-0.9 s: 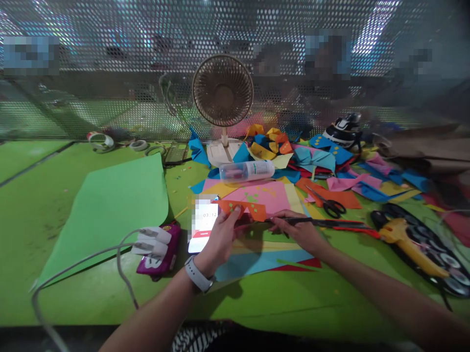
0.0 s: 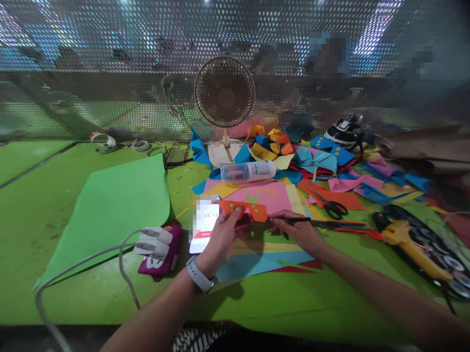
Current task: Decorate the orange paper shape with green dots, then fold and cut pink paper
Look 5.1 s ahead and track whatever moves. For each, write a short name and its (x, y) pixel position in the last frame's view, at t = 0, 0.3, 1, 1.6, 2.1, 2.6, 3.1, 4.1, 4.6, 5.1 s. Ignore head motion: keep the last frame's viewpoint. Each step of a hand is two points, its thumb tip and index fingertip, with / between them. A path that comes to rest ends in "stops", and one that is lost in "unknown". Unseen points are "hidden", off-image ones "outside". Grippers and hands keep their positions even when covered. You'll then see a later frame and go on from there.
metal tweezers: (291, 220) (290, 220) (290, 220) (290, 219) (291, 218) (287, 223) (285, 231) (295, 226) (302, 221) (301, 219)
right hand: (273, 220)/(269, 220) (272, 222)/(268, 221) (272, 222)/(267, 221) (272, 219)/(268, 220) (272, 219)/(270, 220) (270, 225)/(267, 224) (270, 234)/(265, 231) (280, 226)/(275, 227) (291, 219)/(286, 221) (291, 217)/(287, 219)

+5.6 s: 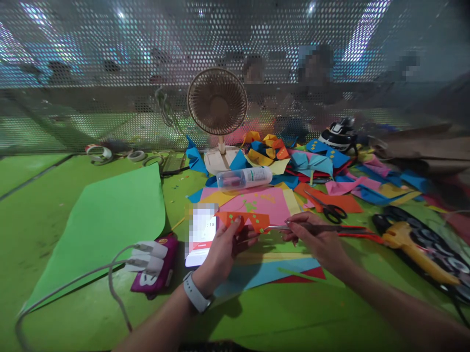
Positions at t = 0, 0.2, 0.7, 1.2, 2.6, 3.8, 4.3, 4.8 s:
orange folded paper shape with green dots: (248, 221) (247, 221) (248, 222) (249, 222) (250, 225) (253, 226) (254, 226) (253, 230)
metal tweezers: (300, 228) (299, 227) (301, 228) (301, 229) (300, 229) (301, 230) (298, 232) (296, 239)
left hand: (243, 218)/(244, 224) (244, 220)/(246, 224) (255, 228)/(254, 226) (257, 231)/(256, 230) (263, 237)/(260, 235) (265, 238)/(264, 232) (267, 241)/(265, 234) (269, 245)/(266, 236)
right hand: (290, 225)/(288, 223) (291, 225)/(290, 226) (292, 225)/(292, 226) (292, 224)/(292, 225) (290, 225)/(291, 227) (287, 228)/(278, 222) (281, 237)/(276, 226) (279, 243)/(274, 232)

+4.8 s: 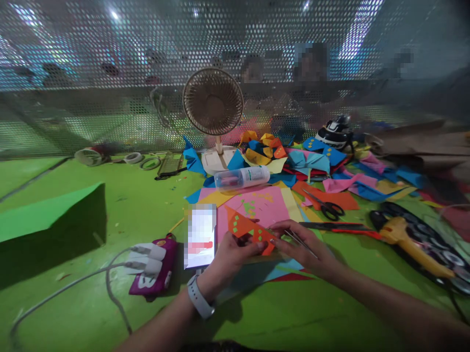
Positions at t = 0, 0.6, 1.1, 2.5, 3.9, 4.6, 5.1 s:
orange folded paper shape with green dots: (251, 230) (250, 232) (252, 231) (261, 225) (284, 206) (274, 141) (274, 149)
metal tweezers: (294, 238) (290, 238) (292, 234) (303, 226) (322, 208) (305, 148) (317, 199)
left hand: (267, 244)/(264, 235) (262, 238)/(259, 227) (267, 243)/(265, 233) (235, 215)/(243, 211) (244, 220)/(227, 202) (244, 222)/(231, 204) (238, 218)/(229, 202)
right hand: (277, 242)/(272, 231) (275, 245)/(269, 233) (277, 241)/(271, 228) (282, 224)/(279, 210) (299, 206)/(307, 185) (297, 130)/(295, 129) (310, 202)/(302, 197)

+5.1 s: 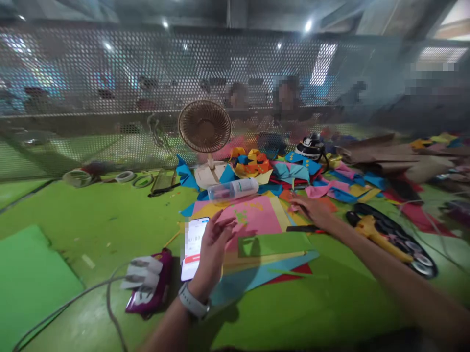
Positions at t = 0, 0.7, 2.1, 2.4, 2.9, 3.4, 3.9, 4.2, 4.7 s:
pink paper sheet: (244, 219) (244, 219) (244, 219) (244, 219) (247, 220) (256, 218) (254, 205) (258, 209) (270, 205)
small green paper piece: (264, 245) (263, 247) (290, 225) (279, 217) (280, 210) stops
red and black utility knife: (310, 229) (310, 229) (349, 236) stops
left hand: (232, 226)/(224, 212) (239, 237)/(235, 219) (208, 245)/(216, 227) (236, 258)/(235, 241) (232, 258)/(228, 236) (218, 251)/(225, 235) (213, 218)/(215, 215) (211, 224)/(215, 218) (215, 224)/(220, 217)
right hand: (295, 208)/(289, 204) (279, 264)/(266, 241) (296, 247)/(292, 224) (285, 248)/(274, 231) (289, 230)/(274, 230) (313, 224)/(293, 222) (298, 200)/(290, 200) (304, 203)/(297, 202) (314, 199)/(310, 188)

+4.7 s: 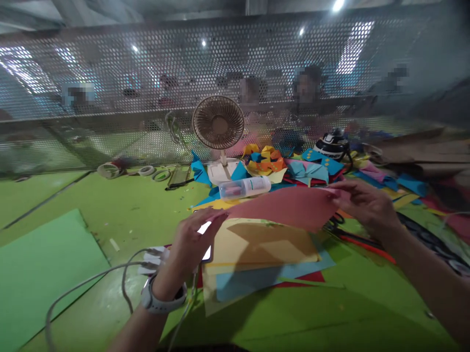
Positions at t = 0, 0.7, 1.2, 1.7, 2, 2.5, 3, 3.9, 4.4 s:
pink paper sheet: (279, 208) (288, 249) (280, 250) (283, 266) (272, 248) (267, 241) (266, 243) (276, 239) (280, 251)
left hand: (223, 221)/(229, 214) (226, 262)/(245, 237) (261, 267)/(280, 255) (250, 283)/(272, 272) (250, 269)/(250, 281) (239, 240)/(235, 248) (237, 240)/(235, 247) (241, 227)/(241, 235) (248, 222)/(249, 224)
right hand: (332, 202)/(328, 190) (339, 283)/(325, 277) (333, 281)/(311, 270) (335, 271)/(316, 261) (296, 238)/(296, 245) (273, 219)/(273, 208) (256, 229)/(255, 214) (271, 207)/(273, 213) (271, 226)/(277, 228)

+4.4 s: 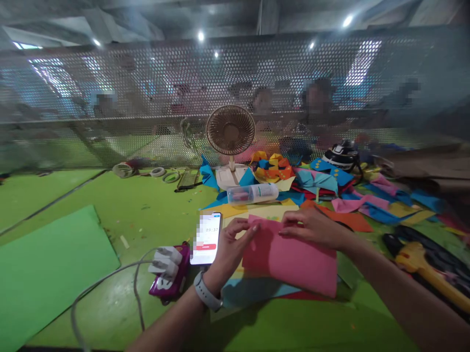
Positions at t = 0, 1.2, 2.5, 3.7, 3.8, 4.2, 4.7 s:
pink paper sheet: (290, 257) (294, 264) (289, 265) (288, 264) (288, 265) (272, 243) (275, 241)
left hand: (257, 227)/(258, 229) (255, 234)/(257, 237) (257, 233)/(257, 240) (256, 232)/(256, 238) (255, 232)/(255, 237) (239, 219)/(238, 221) (240, 220)/(239, 222)
right hand: (279, 232)/(286, 235) (280, 242)/(287, 245) (278, 242)/(286, 245) (278, 242)/(286, 245) (277, 242)/(285, 245) (292, 225)/(300, 229) (301, 216)/(303, 223)

